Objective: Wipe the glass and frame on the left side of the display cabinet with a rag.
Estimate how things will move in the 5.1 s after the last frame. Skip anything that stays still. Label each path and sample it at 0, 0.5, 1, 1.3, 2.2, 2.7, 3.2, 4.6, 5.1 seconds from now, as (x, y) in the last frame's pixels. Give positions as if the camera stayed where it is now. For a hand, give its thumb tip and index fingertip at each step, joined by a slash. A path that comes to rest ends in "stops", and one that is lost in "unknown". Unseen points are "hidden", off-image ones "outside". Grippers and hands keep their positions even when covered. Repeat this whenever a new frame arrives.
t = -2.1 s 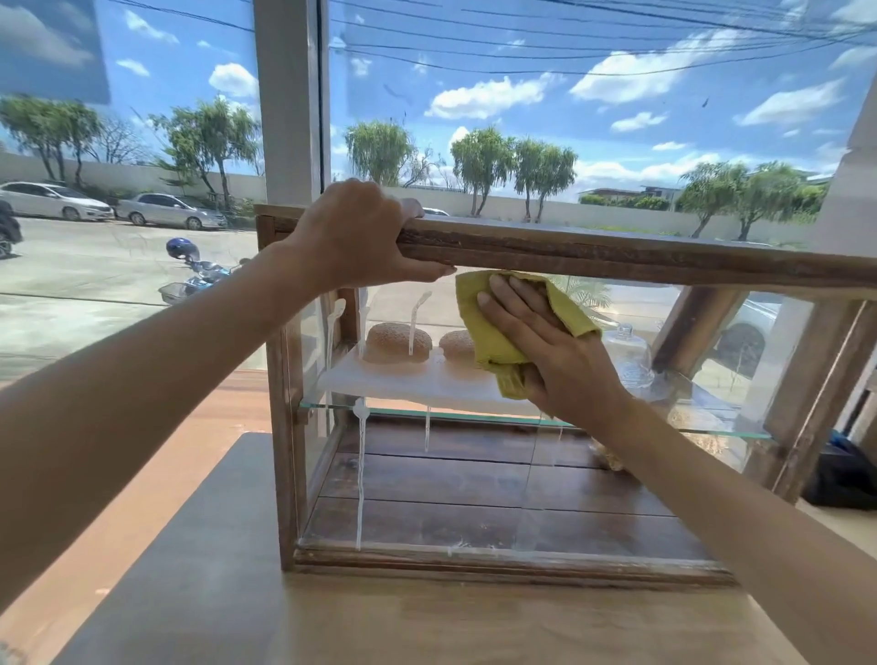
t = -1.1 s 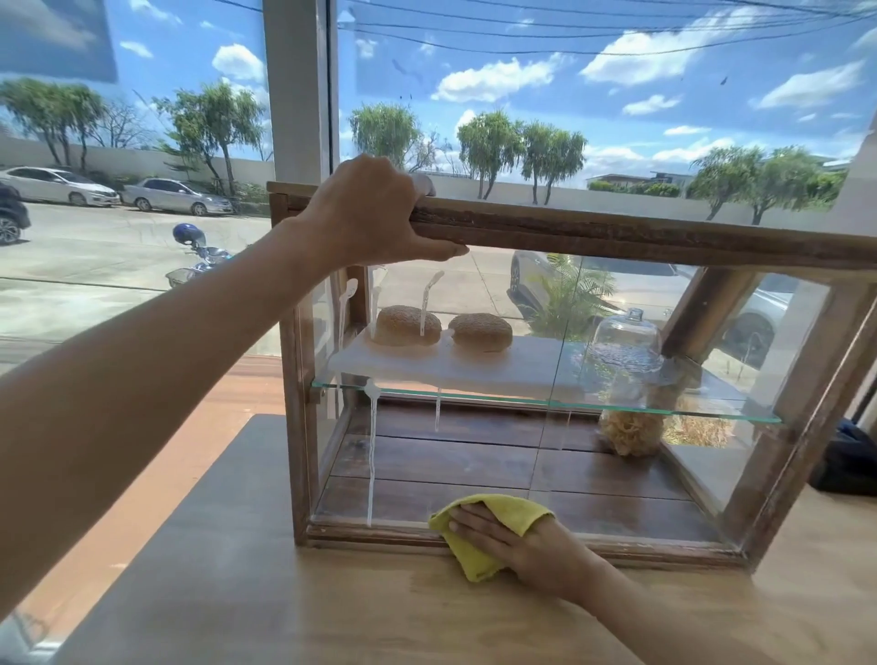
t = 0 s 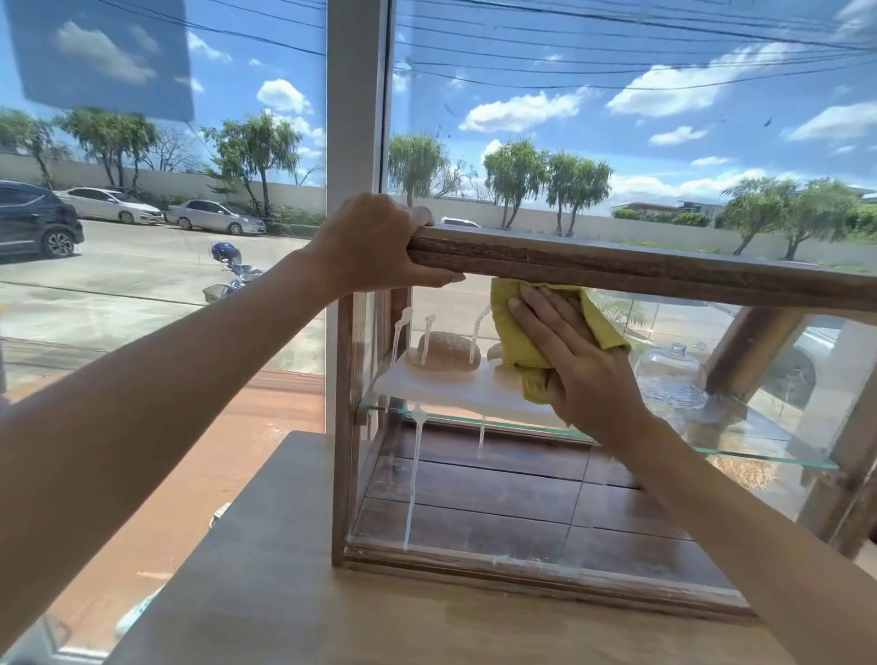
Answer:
yellow cleaning rag: (548, 335) (492, 365) (476, 489) (476, 550) (487, 438) (468, 528) (507, 340) (399, 516) (421, 421)
left hand: (465, 277)/(424, 226) (467, 274)/(431, 224) (465, 272)/(429, 224) (468, 273)/(430, 227) (469, 272)/(427, 230) (455, 278)/(422, 223) (418, 263)/(388, 217) stops
right hand: (552, 348)/(516, 299) (499, 365)/(464, 334) (497, 492)/(449, 464) (485, 560)/(446, 534) (488, 446)/(459, 416) (482, 537)/(441, 513) (512, 351)/(476, 310) (414, 528)/(367, 503) (428, 428)/(391, 396)

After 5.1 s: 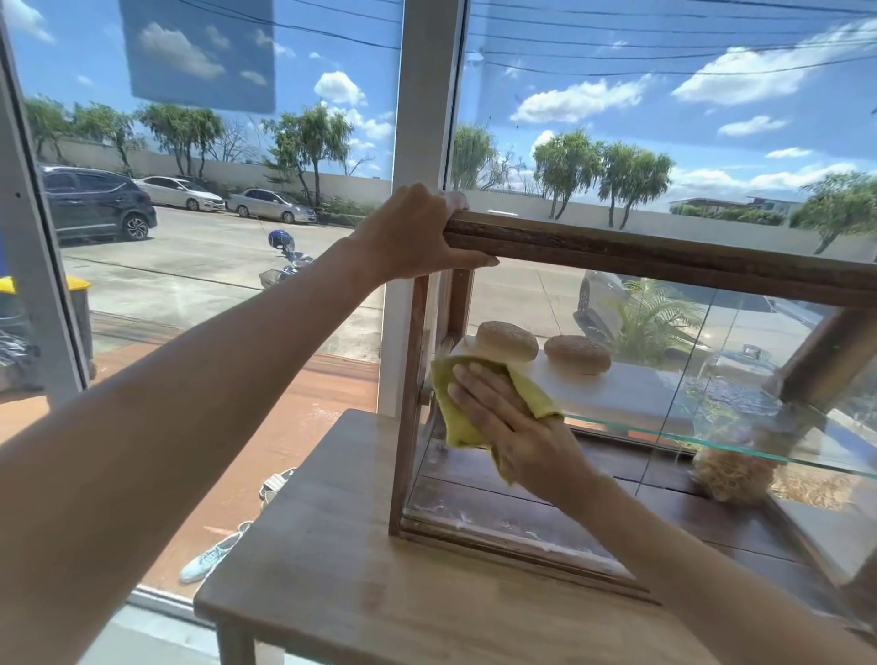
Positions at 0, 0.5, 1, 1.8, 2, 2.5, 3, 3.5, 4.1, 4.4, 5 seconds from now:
yellow cleaning rag: (485, 404) (474, 323) (457, 436) (526, 523) (552, 490) (532, 569) (518, 528) (513, 566) (585, 584) (603, 562) (594, 597)
left hand: (497, 253)/(466, 205) (497, 254)/(461, 217) (498, 257)/(463, 212) (516, 276)/(456, 227) (530, 275)/(472, 233) (534, 269)/(479, 226) (531, 268)/(478, 227) (535, 271)/(478, 224) (545, 273)/(482, 222) (543, 267)/(483, 218) (523, 269)/(460, 229)
right hand: (491, 412)/(458, 379) (471, 337)/(445, 288) (460, 446)/(427, 415) (533, 529)/(497, 500) (564, 512)/(523, 466) (558, 591)/(502, 537) (525, 541)/(491, 503) (526, 574)/(486, 538) (611, 610)/(551, 550) (615, 594)/(582, 530) (562, 593)/(595, 557)

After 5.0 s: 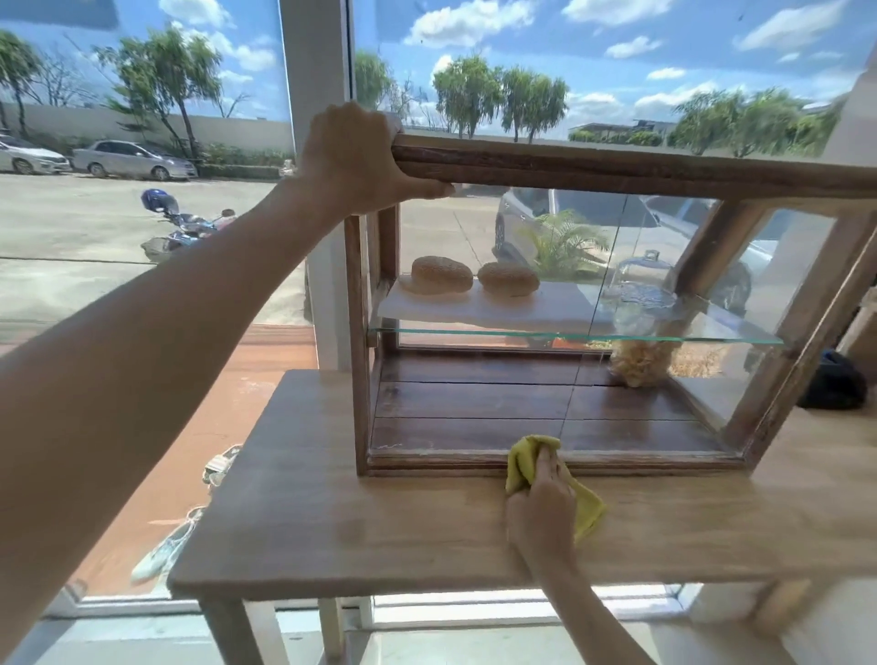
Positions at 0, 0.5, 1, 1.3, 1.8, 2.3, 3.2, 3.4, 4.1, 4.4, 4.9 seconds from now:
yellow cleaning rag: (545, 483) (428, 476) (361, 489) (369, 493) (403, 498) (397, 467) (434, 389) (404, 380) (408, 467) (404, 411) (412, 293)
left hand: (454, 192)/(381, 156) (453, 193)/(379, 166) (453, 192)/(377, 166) (454, 191)/(378, 165) (452, 190)/(378, 163) (453, 188)/(379, 162) (452, 189)/(376, 163) (452, 189)/(380, 165) (451, 191)/(388, 160) (435, 191)/(402, 147) (435, 186)/(400, 144)
right hand: (519, 486)/(542, 451) (417, 482)/(447, 446) (350, 484)/(379, 441) (363, 500)/(370, 446) (408, 515)/(379, 470) (376, 512)/(371, 458) (438, 409)/(434, 363) (413, 401)/(380, 359) (419, 483)/(372, 459) (407, 422)/(378, 399) (409, 308)/(377, 272)

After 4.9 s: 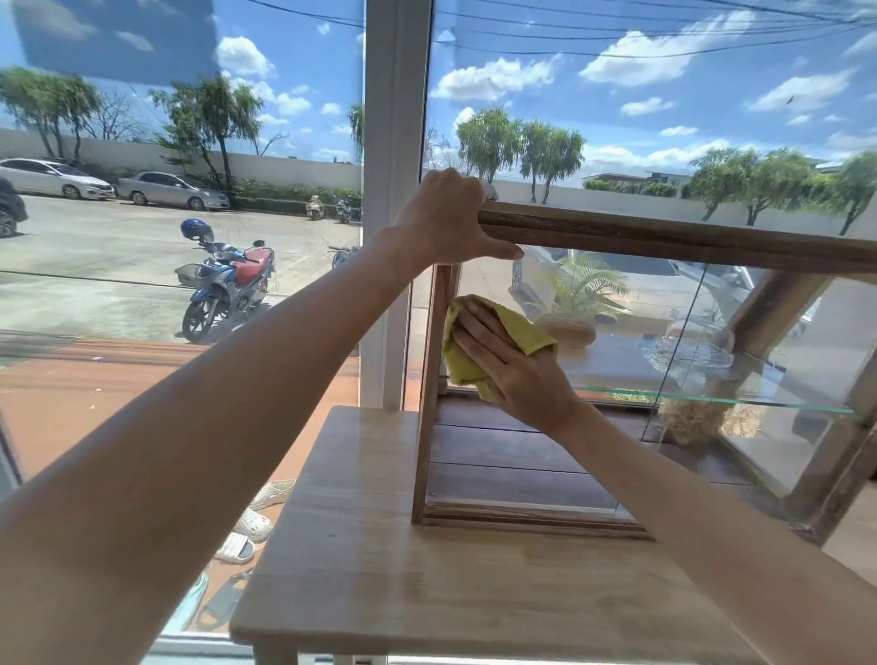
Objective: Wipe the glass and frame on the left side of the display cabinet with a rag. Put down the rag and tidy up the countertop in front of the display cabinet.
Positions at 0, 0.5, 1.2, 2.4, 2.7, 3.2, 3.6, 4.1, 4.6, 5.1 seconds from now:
yellow cleaning rag: (489, 344) (475, 455) (465, 511) (516, 373) (518, 436) (660, 506) (797, 508) outside outside outside
left hand: (523, 247)/(485, 206) (523, 249)/(488, 208) (524, 250)/(483, 212) (497, 313)/(495, 301) (555, 356)/(562, 348) (690, 422)/(699, 417) (791, 444)/(786, 425) outside outside/(862, 555) outside/(872, 535)
right hand: (484, 358)/(457, 322) (479, 456)/(440, 444) (477, 534)/(434, 514) (542, 390)/(529, 355) (535, 450)/(560, 413) (700, 500)/(660, 484) (837, 514)/(818, 505) outside outside outside

